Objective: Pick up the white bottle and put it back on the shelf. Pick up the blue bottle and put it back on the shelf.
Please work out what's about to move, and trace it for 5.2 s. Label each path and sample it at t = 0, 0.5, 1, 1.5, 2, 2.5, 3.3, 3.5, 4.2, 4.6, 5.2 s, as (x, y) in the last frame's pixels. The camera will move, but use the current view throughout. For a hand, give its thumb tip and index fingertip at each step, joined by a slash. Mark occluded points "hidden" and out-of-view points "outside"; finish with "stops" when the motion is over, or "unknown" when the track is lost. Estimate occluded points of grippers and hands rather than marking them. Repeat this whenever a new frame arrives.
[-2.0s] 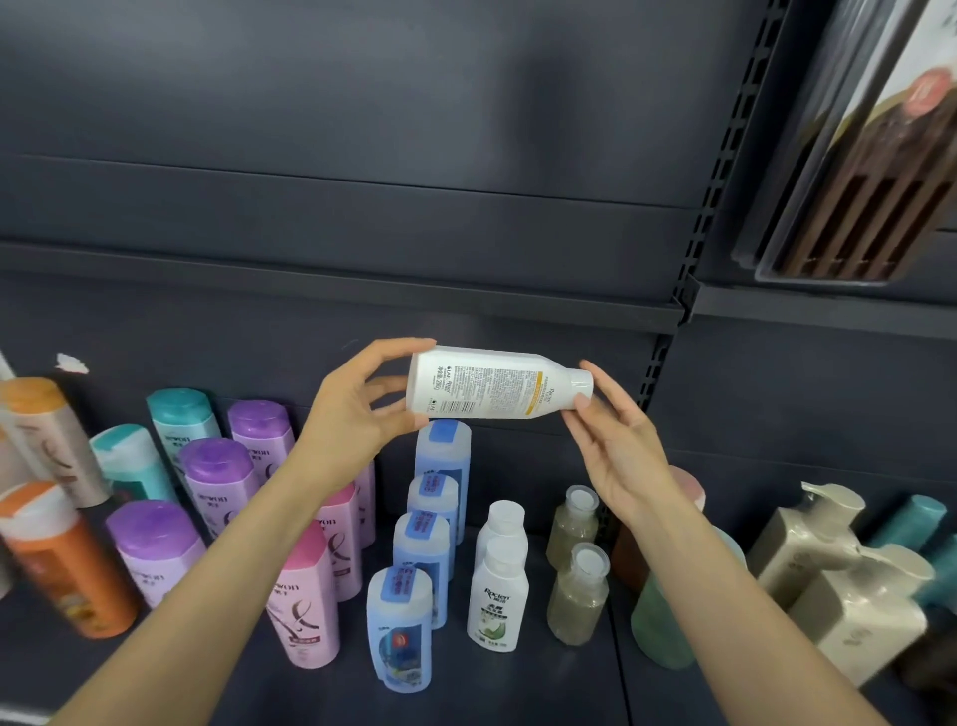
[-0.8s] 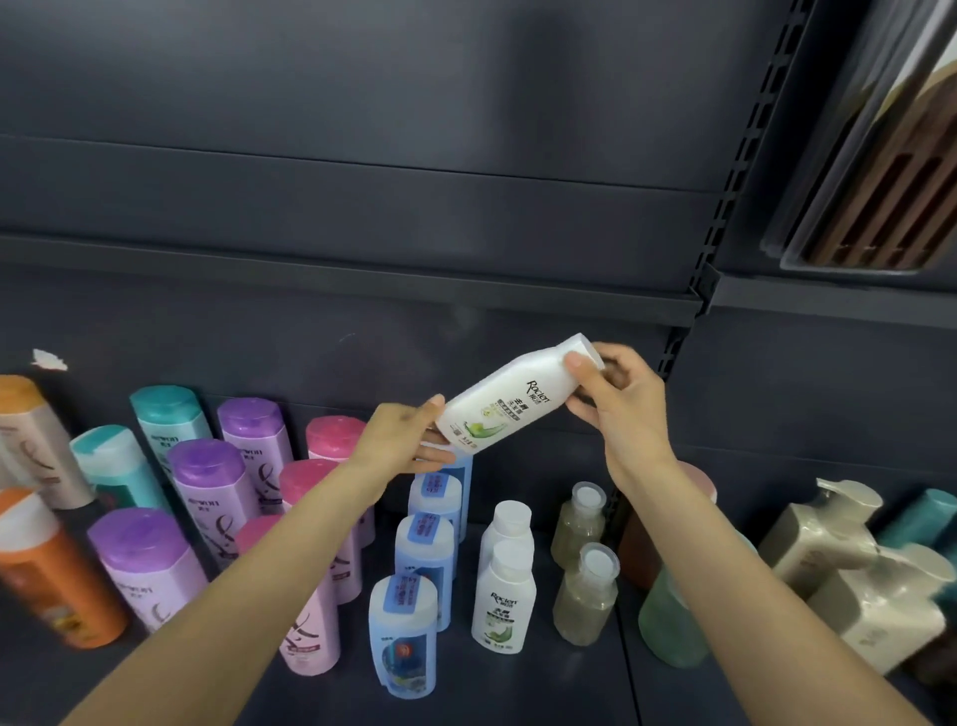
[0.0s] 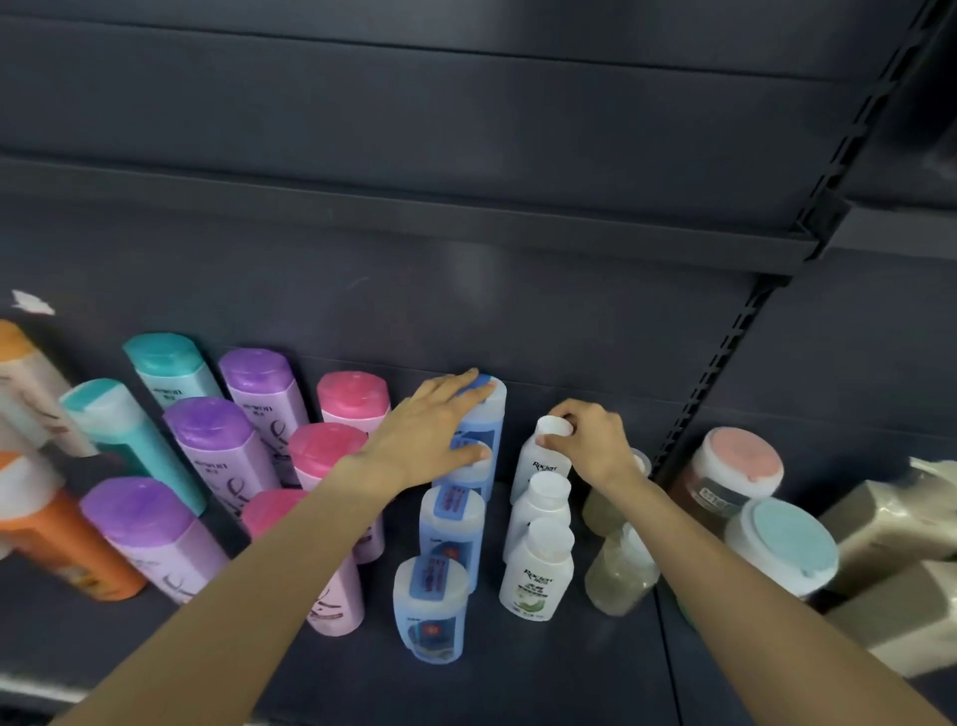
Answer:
small white shampoo bottle: (541, 458) (535, 458) (510, 532) stops
light blue bottle: (431, 611) (431, 611) (431, 611) (433, 612) (418, 600) (420, 515) (364, 507) (372, 501) (376, 495) (407, 473) (451, 551)
left hand: (487, 446)/(493, 372) (484, 442)/(492, 371) (409, 468)/(416, 435) (314, 593)/(313, 496) (302, 576)/(310, 493) (301, 538)/(317, 579) (194, 695)/(144, 541) (184, 675)/(166, 538) (217, 629)/(178, 509) (221, 502)/(292, 538) (311, 519)/(322, 463)
right hand: (537, 435)/(547, 419) (535, 440)/(548, 410) (506, 468)/(492, 443) (417, 610)/(427, 544) (408, 557)/(435, 513) (509, 487)/(513, 468) (513, 509)/(472, 489) (506, 518)/(486, 453) (516, 497)/(491, 488) (529, 471)/(518, 441) (454, 514)/(461, 478)

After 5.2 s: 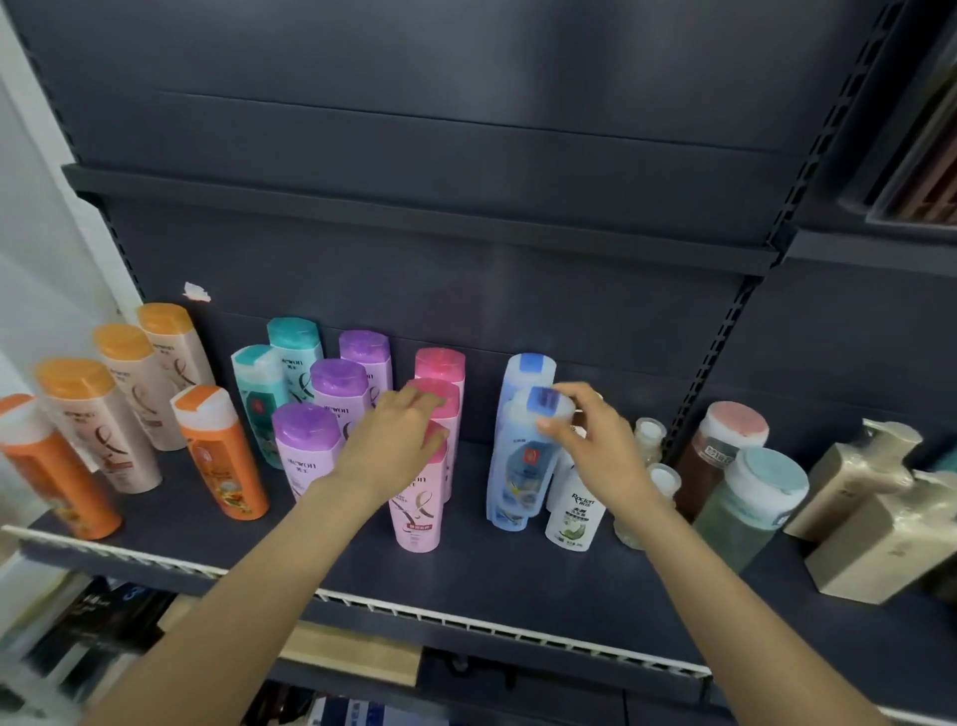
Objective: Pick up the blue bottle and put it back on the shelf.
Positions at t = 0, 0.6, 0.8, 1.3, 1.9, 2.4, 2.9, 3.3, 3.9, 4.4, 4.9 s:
light blue bottle: (531, 452) (510, 519) stops
light blue bottle: (508, 513) (508, 513) (508, 513) (508, 513) (500, 438) (533, 375) (574, 359) (578, 372) (576, 380) (559, 365) (538, 356)
left hand: (440, 422)/(442, 391) (431, 431)/(435, 413) (431, 432)/(434, 411) (431, 415)/(430, 401) (433, 415)/(438, 385) (449, 378)/(459, 369) (463, 335)/(470, 359) (481, 366)/(473, 316) (452, 411)/(479, 346) (456, 382)/(453, 341) (434, 348)/(456, 378)
right hand: (542, 413)/(545, 392) (521, 489)/(522, 468) (516, 491)/(518, 471) (525, 431)/(529, 415) (520, 426)/(523, 413) (597, 333)/(596, 325) (656, 337)/(643, 319) (647, 356)/(618, 350) (634, 377)/(637, 331) (628, 349)/(615, 344) (602, 338)/(598, 322)

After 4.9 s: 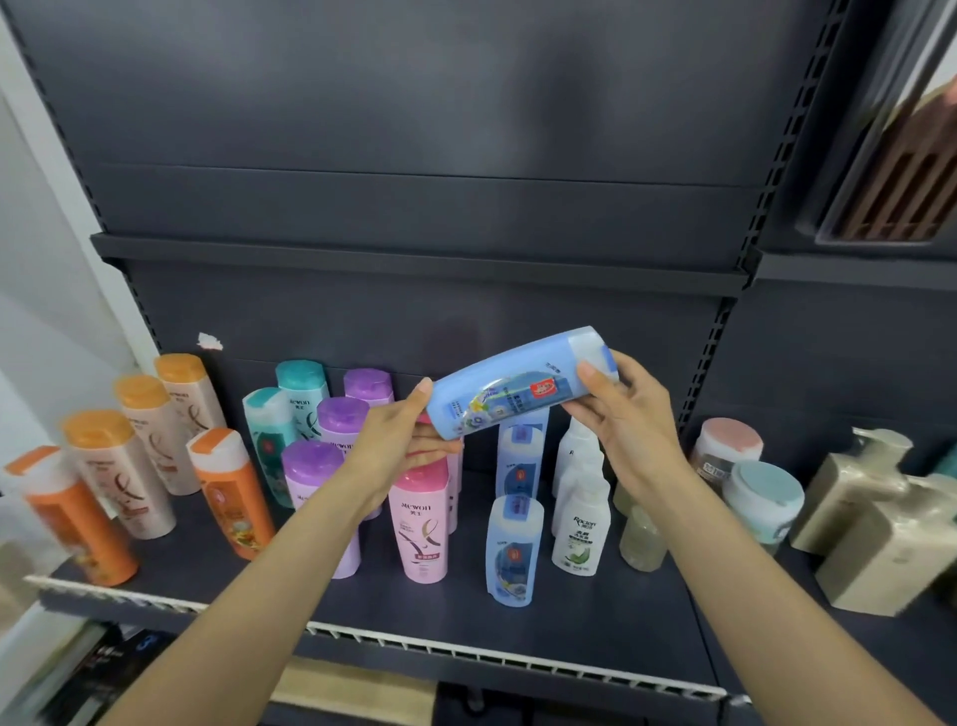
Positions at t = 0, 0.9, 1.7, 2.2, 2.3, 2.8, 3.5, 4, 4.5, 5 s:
light blue bottle: (522, 383) (519, 471) (517, 483) stops
light blue bottle: (519, 461) (519, 461) (519, 461) (516, 448) (515, 446) (521, 390) (533, 374) (530, 397) (507, 384) (467, 376)
left hand: (430, 381)/(452, 408) (444, 451)/(447, 414) (445, 452)/(446, 415) (446, 453)/(446, 417) (446, 453)/(446, 417) (452, 430)/(449, 407) (451, 376)/(465, 395) (468, 457)/(451, 375) (431, 437)/(434, 353) (379, 386)/(383, 362)
right hand: (583, 363)/(580, 349) (515, 457)/(526, 434) (525, 435)/(535, 430) (516, 447)/(525, 432) (514, 441)/(524, 431) (544, 354)/(548, 345) (622, 363)/(614, 337) (616, 388)/(607, 357) (592, 391)/(588, 356) (564, 376)/(542, 366)

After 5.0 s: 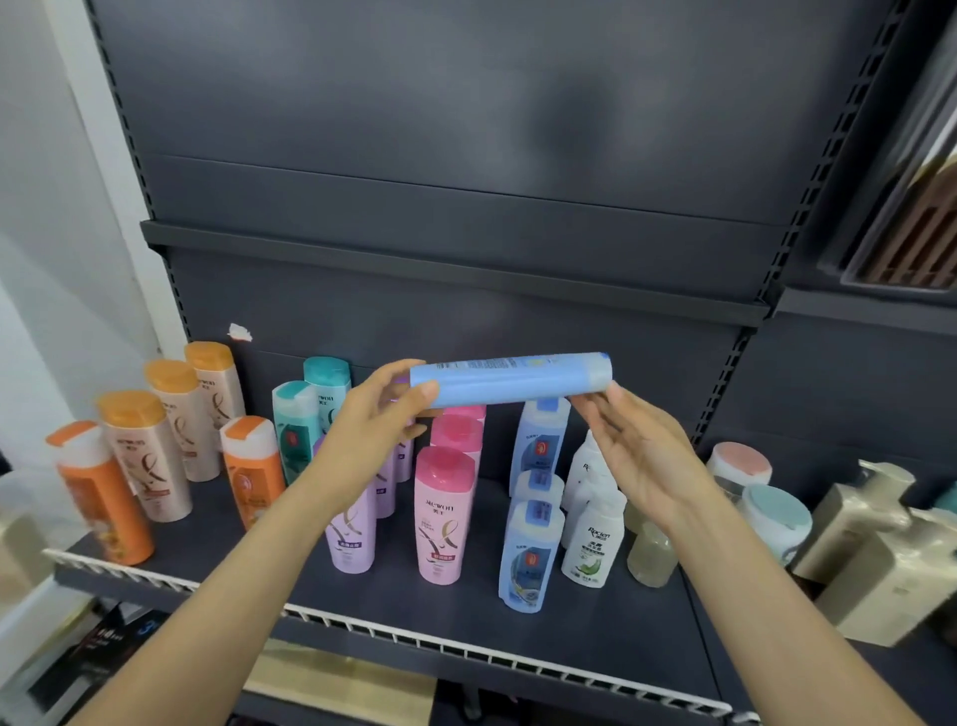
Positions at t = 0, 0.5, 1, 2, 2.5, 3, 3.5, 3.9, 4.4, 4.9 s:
light blue bottle: (511, 380) (498, 385) (548, 387) (537, 459) stops
light blue bottle: (540, 439) (540, 439) (540, 439) (540, 439) (540, 439) (545, 415) (540, 413) (558, 366) (575, 309) (573, 284)
left hand: (433, 383)/(436, 361) (420, 380)/(443, 418) (455, 400)/(463, 398) (477, 453)/(476, 418) (481, 439)/(478, 420) (475, 417)/(473, 385) (475, 418)/(472, 387) (498, 375)/(499, 355) (498, 319)/(512, 362) (491, 282)/(472, 276)
right hand: (604, 387)/(582, 377) (572, 362)/(571, 352) (576, 355)/(582, 344) (535, 458)/(542, 449) (548, 445)/(556, 429) (543, 408)/(549, 387) (532, 412)/(539, 390) (549, 341)/(555, 316) (633, 268)/(638, 256) (657, 269)/(633, 275)

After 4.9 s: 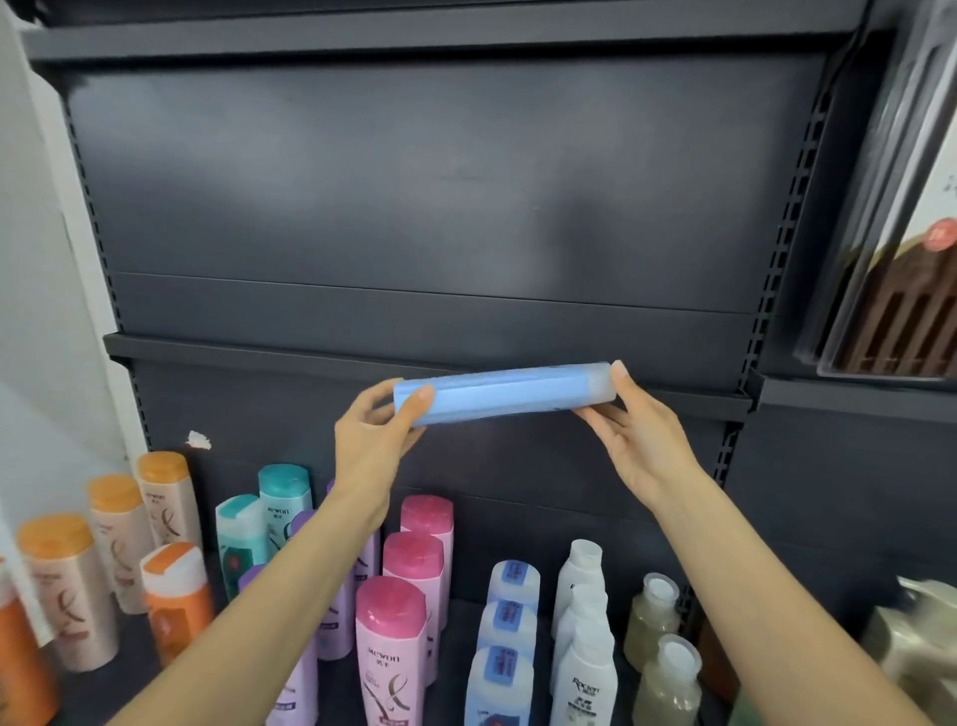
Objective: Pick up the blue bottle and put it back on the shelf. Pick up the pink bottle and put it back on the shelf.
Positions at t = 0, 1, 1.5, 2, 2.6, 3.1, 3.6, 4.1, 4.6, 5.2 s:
light blue bottle: (505, 394) (503, 404) (493, 397) (498, 408) (512, 480) (507, 527) (510, 537) (488, 545) stops
left hand: (426, 390)/(411, 382) (427, 432)/(401, 360) (400, 392)/(416, 424) (419, 424)/(436, 450) (429, 529)/(435, 487) (429, 532)/(435, 495) (429, 532)/(435, 495) (404, 515)/(410, 493) (285, 564)/(301, 541) (272, 580)/(287, 557)
right hand: (610, 368)/(589, 373) (599, 389)/(588, 370) (586, 387)/(587, 358) (564, 369)/(572, 356) (526, 450)/(541, 426) (508, 511)/(520, 489) (512, 526)/(524, 505) (485, 514)/(483, 493) (362, 599)/(385, 558) (363, 609)/(392, 559)

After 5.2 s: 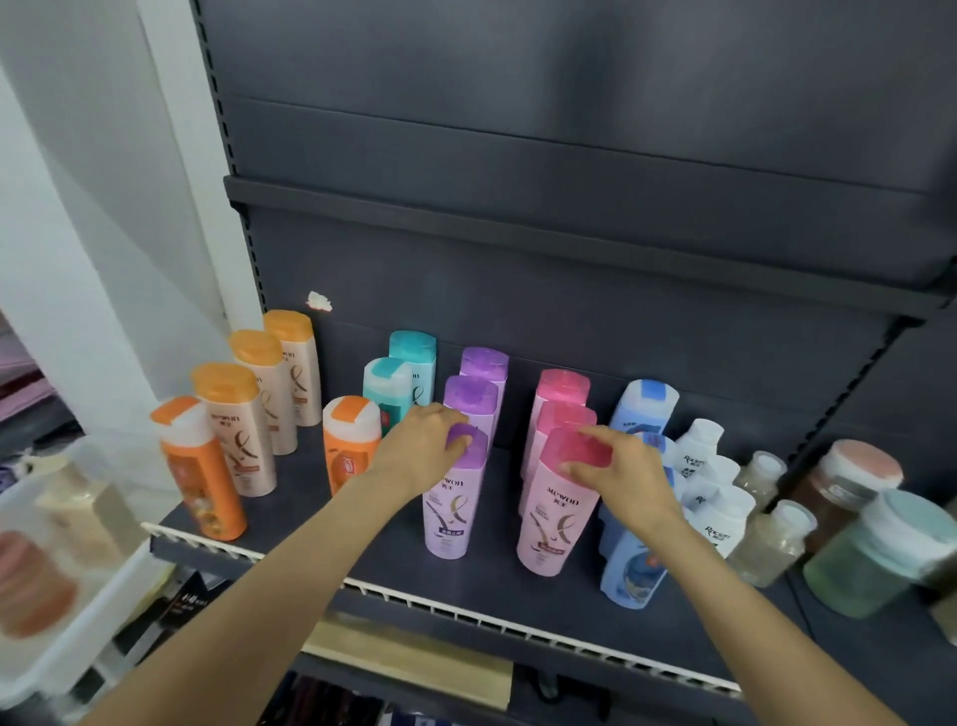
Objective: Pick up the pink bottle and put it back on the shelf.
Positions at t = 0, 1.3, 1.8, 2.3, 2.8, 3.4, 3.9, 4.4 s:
pink shampoo bottle: (561, 503) (583, 317) (593, 318) (583, 302) (579, 322) (582, 425) (559, 502) (554, 520)
left hand: (467, 433)/(466, 414) (490, 323)/(468, 288) (518, 374)/(496, 270) (491, 343)/(475, 263) (467, 326)/(479, 334) (470, 421)/(474, 384) (470, 438)/(480, 408) (469, 438)/(478, 410)
right hand: (561, 462)/(574, 422) (719, 298)/(680, 301) (719, 329)/(693, 309) (721, 311)/(703, 297) (714, 295)/(688, 277) (591, 364)/(615, 345) (552, 457)/(581, 430) (549, 480)/(570, 455)

